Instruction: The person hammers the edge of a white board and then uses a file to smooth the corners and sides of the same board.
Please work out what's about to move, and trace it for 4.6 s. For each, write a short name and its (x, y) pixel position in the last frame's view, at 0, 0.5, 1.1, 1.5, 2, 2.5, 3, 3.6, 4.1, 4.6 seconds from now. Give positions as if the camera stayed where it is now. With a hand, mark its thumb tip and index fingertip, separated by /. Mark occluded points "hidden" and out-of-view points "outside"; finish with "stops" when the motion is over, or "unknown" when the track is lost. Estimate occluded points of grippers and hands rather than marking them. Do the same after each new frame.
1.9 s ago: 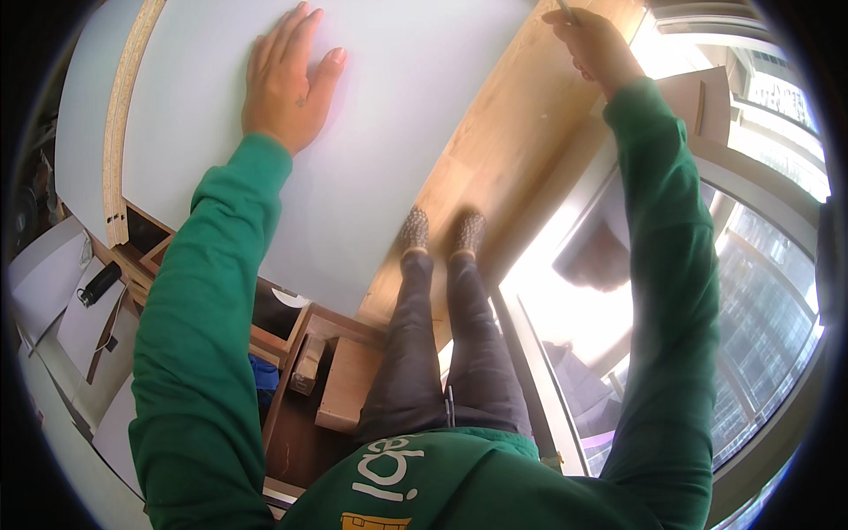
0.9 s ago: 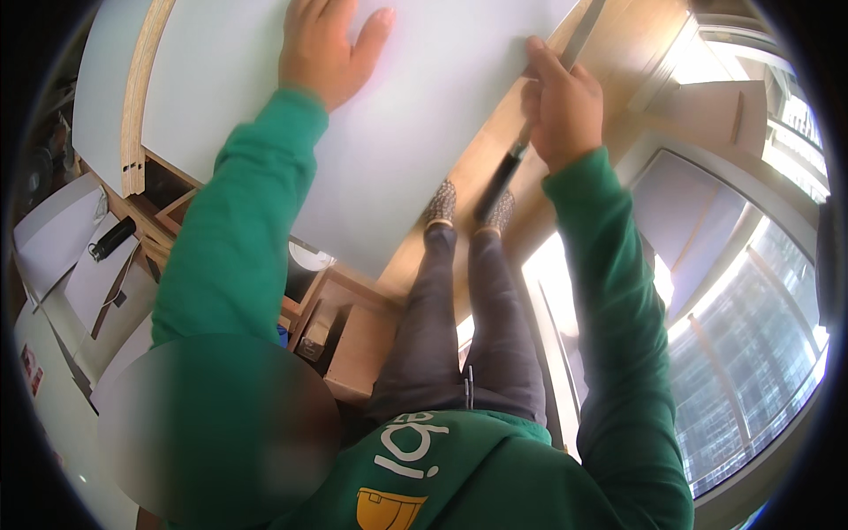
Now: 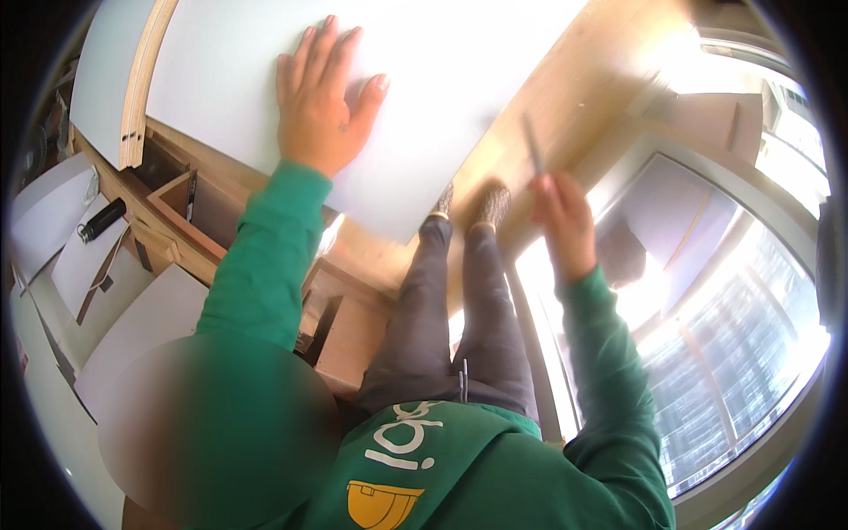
metal file with black handle: (545, 183) (487, 213) (447, 245) (467, 224) (471, 189) (471, 153) (472, 179) (503, 112) (456, 185) (459, 236)
large white board: (360, 66) (349, 79) (343, 92) (345, 83) (346, 81) hidden hidden hidden (343, 85) (338, 100)
right hand: (540, 173)/(532, 185) (488, 229)/(490, 193) (458, 256)/(454, 231) (472, 238)/(472, 210) (474, 208)/(476, 179) (475, 180)/(480, 151) (476, 193)/(480, 163) (499, 144)/(508, 113) (469, 201)/(471, 169) (458, 243)/(466, 249)

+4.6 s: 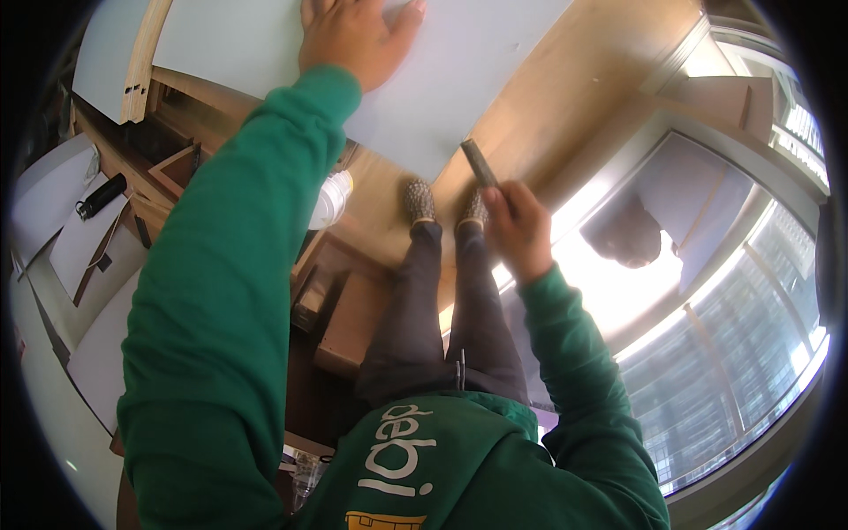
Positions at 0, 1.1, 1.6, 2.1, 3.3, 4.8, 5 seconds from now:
metal file with black handle: (488, 183) (492, 118) (462, 180) (450, 167) (457, 171) (557, 224) (559, 239)
large white board: (364, 33) hidden (360, 37) (367, 54) (363, 58) outside outside
right hand: (487, 190)/(494, 198) (484, 134)/(487, 152) (465, 174)/(478, 190) (451, 183)/(460, 200) (455, 179)/(465, 195) (554, 227)/(546, 237) (560, 230)/(548, 239)

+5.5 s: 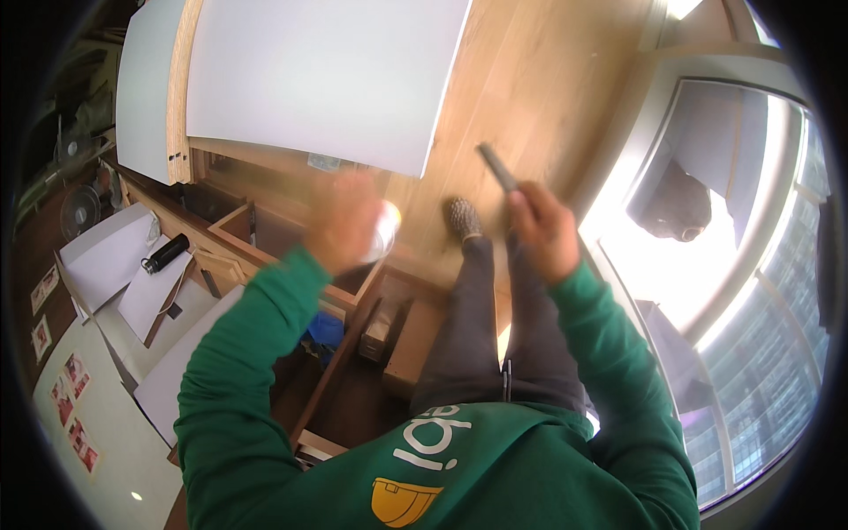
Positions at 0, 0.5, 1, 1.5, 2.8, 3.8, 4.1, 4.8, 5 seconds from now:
metal file with black handle: (509, 185) (452, 121) (469, 62) (464, 104) (474, 74) (491, 14) (482, 27) outside (492, 8)
large white board: (325, 60) (324, 58) (323, 51) (329, 46) (333, 24) (337, 12) (338, 8) outside outside
left hand: (376, 208)/(378, 204) outside outside outside outside unknown
right hand: (512, 195)/(515, 192) (454, 130)/(463, 146) (471, 71)/(483, 95) (471, 111)/(484, 127) (474, 74)/(491, 93) (490, 14)/(495, 36) (486, 25)/(494, 48) outside (499, 8)/(510, 26)

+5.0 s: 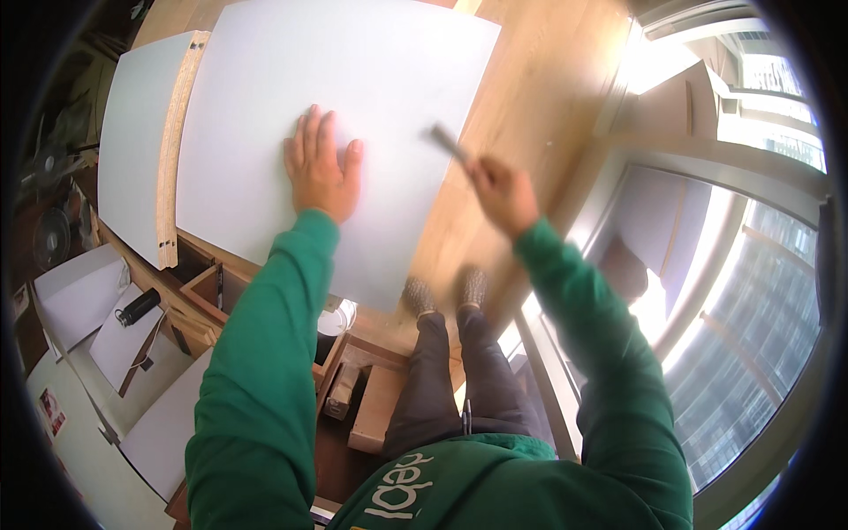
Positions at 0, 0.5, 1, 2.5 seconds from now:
metal file with black handle: (464, 159) (530, 267) (539, 275) (697, 222)
large white board: (336, 144) (331, 144) (326, 144) (280, 119)
right hand: (470, 163)/(477, 176) (519, 254)/(511, 253) (531, 289)/(530, 282) (691, 269)/(686, 260)

